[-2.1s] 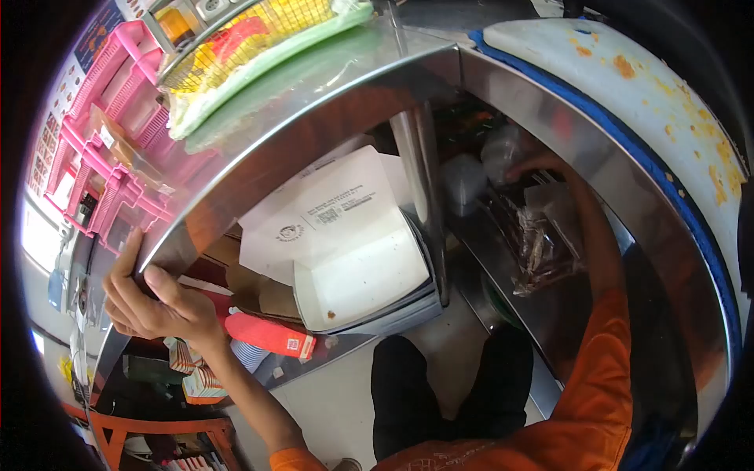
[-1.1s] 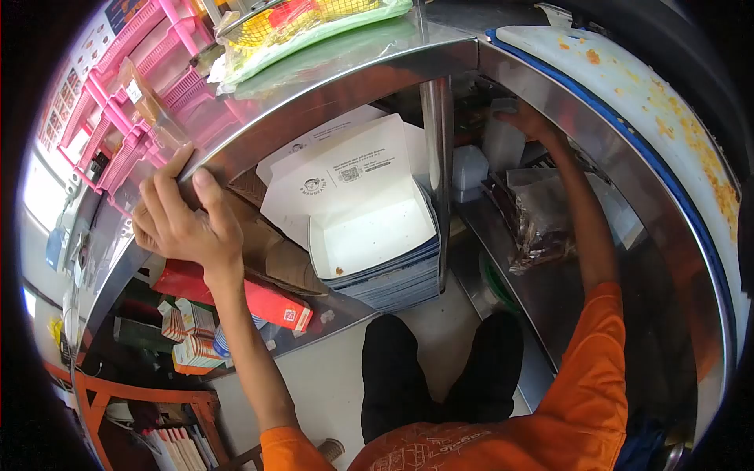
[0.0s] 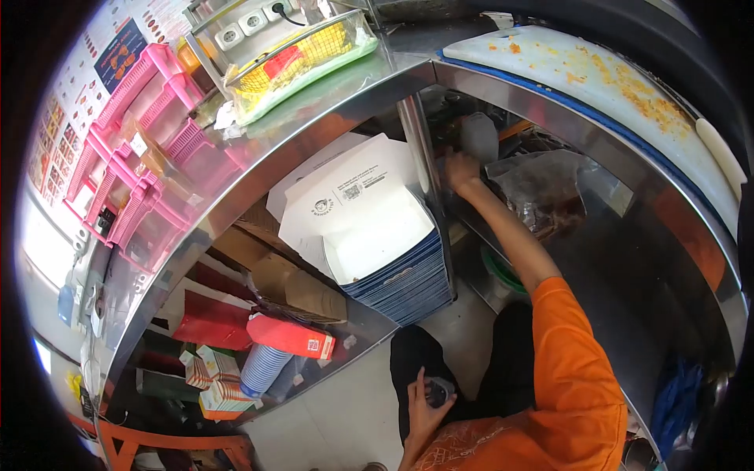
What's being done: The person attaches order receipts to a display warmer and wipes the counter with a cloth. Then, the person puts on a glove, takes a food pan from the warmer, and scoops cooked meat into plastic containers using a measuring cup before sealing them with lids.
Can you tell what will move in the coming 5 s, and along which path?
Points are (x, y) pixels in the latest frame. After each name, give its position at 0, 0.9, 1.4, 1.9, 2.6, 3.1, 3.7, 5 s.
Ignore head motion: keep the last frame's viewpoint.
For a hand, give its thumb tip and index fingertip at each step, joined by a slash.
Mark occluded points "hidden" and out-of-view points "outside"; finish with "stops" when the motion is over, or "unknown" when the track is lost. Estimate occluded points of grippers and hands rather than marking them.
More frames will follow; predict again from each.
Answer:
small clear plastic container: (437, 392) (473, 359) (403, 425) outside outside outside outside hidden
clear plastic lid: hidden hidden (455, 377) outside hidden hidden hidden hidden
left hand: (454, 397)/(421, 368) (494, 373)/(463, 311) (462, 468)/(399, 379) unknown
right hand: (439, 173)/(452, 156) (508, 158)/(502, 162) (460, 380)/(466, 363) outside (488, 197)/(501, 201) (474, 194)/(480, 181) (492, 214)/(502, 196) unknown

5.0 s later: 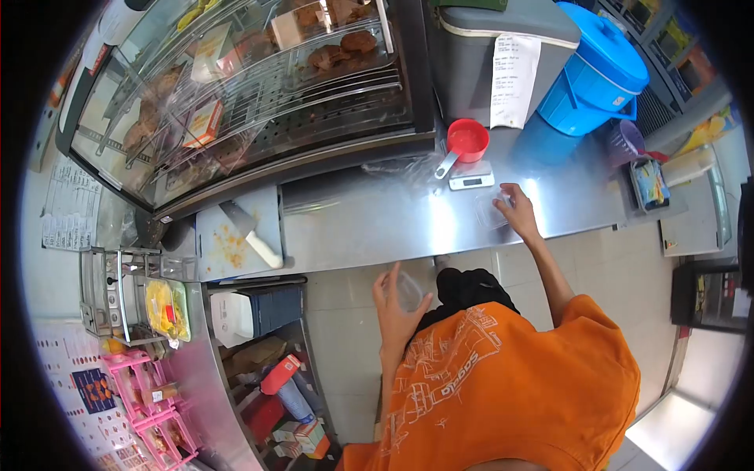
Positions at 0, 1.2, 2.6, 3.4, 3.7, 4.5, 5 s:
small clear plastic container: (408, 290) (473, 197) (463, 167) stops
left hand: (427, 297)/(397, 265) (488, 200)/(472, 157) (457, 194)/(448, 160) (391, 222)/(387, 209) (422, 234)/(415, 218) (434, 223)/(436, 209) (322, 244)/(325, 230)
right hand: (498, 200)/(503, 185) (488, 153)/(490, 143) (512, 181)/(511, 168) (491, 207)/(485, 191) (448, 252)/(430, 233) (454, 122)/(393, 114) (313, 79)/(365, 45)

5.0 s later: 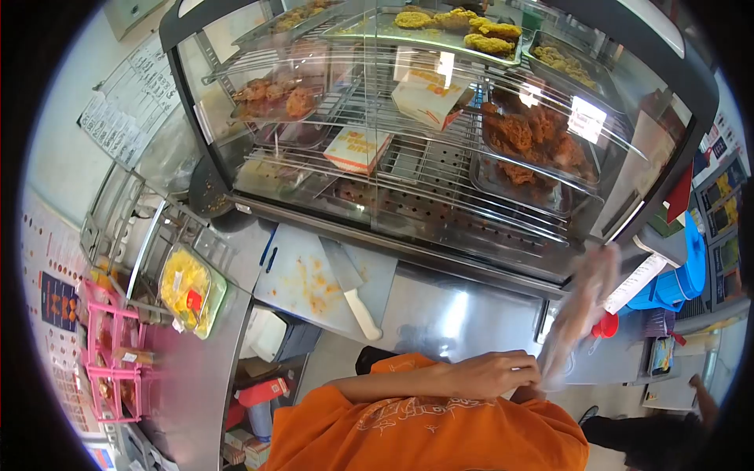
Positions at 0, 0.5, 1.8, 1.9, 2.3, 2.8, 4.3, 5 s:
sliding glass warmer door: (495, 147) (511, 154) (313, 107) stops
white and orange paper food box: (430, 98) (430, 98) (430, 97) (429, 97) (428, 97) (446, 112) (467, 188) (415, 152)
left hand: (519, 388)/(532, 383) (400, 310)/(405, 306) (412, 302)/(418, 297) (411, 299)/(418, 294) (422, 292)/(428, 290) (408, 152)/(433, 155) (406, 255)/(426, 257) unknown
right hand: (595, 276)/(613, 250) (600, 225)/(618, 220) (445, 121)/(458, 107) (443, 121)/(459, 108) (439, 124)/(447, 115) (443, 152)/(452, 143) (489, 191)/(489, 193) (423, 178)/(426, 175)

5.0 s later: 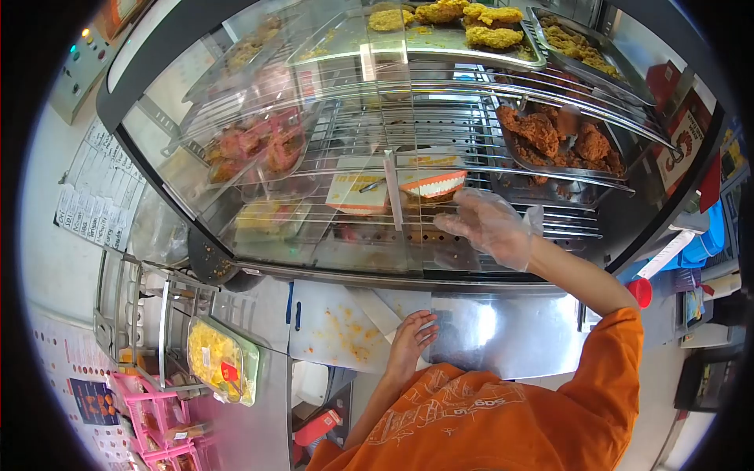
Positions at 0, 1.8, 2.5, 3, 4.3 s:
small steel food pan: hidden (430, 101) (440, 128) (456, 128) (473, 117)
steel pan lid: hidden hidden hidden (455, 108) (472, 105)
right hand: (452, 216)/(453, 208) (458, 98)/(449, 97) (489, 114)/(484, 117) (514, 125)/(509, 129) (534, 122)/(529, 121)

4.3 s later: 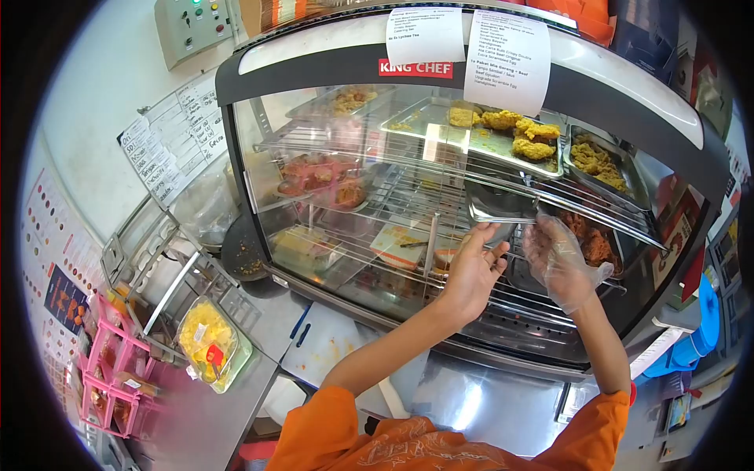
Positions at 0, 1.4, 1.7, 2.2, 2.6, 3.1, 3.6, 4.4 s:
small steel food pan: (501, 206) (530, 226) (535, 240) (545, 249) (546, 249) (547, 254) (559, 284) (511, 418)
steel pan lid: (502, 198) (532, 214) (542, 222) (552, 232) (553, 233) (555, 243) (561, 279) (512, 416)
left hand: (488, 229)/(490, 226) (508, 249)/(522, 244) (478, 217)/(485, 210) (497, 196)/(494, 189) (496, 198)/(495, 198) (493, 204)/(498, 212) (500, 248)/(510, 244) (479, 412)/(479, 402)
right hand: (543, 217)/(540, 217) (584, 240)/(574, 239) (595, 247)/(582, 246) (612, 260)/(599, 258) (612, 264)/(600, 262) (619, 264)/(605, 264) (620, 297)/(615, 299) (555, 429)/(551, 427)

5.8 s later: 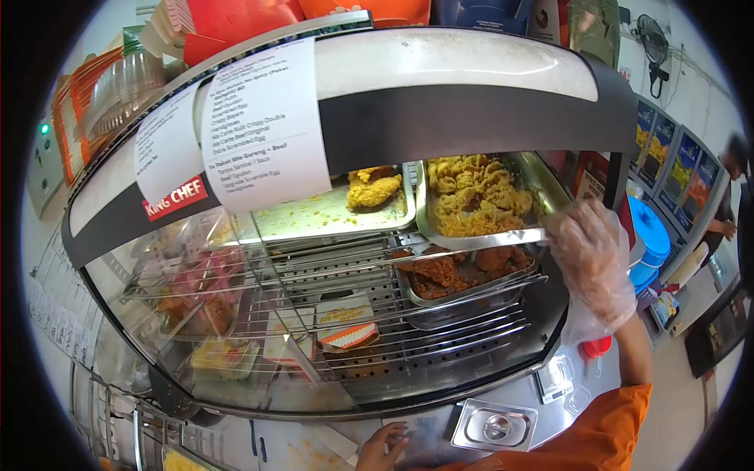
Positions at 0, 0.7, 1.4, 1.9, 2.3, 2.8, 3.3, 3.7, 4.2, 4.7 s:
steel pan lid: (495, 426) (495, 426) (495, 426) (495, 426) (495, 426) (495, 426) (495, 426) (495, 426) (495, 426) (545, 407)
steel tray of crispy fried pieces: (485, 198) (502, 269) (511, 313) (519, 312) (519, 267) (485, 191) (473, 187) (461, 204) hidden hidden
left hand: (403, 441)/(399, 424) (417, 449)/(411, 432) (422, 456)/(417, 437) (427, 458)/(423, 440) (432, 459)/(427, 441) (418, 460)/(413, 442) (423, 459)/(419, 441) (425, 453)/(421, 438) (458, 449)/(457, 439) (459, 444)/(453, 434)
right hand: (561, 238)/(558, 227) (562, 349)/(566, 343) (567, 381)/(574, 378) (572, 371)/(582, 368) (589, 332)/(590, 328) (560, 236)/(562, 220) (545, 220)/(543, 205) (574, 307)/(578, 289) (507, 431)/(504, 422) (554, 416)/(551, 408)

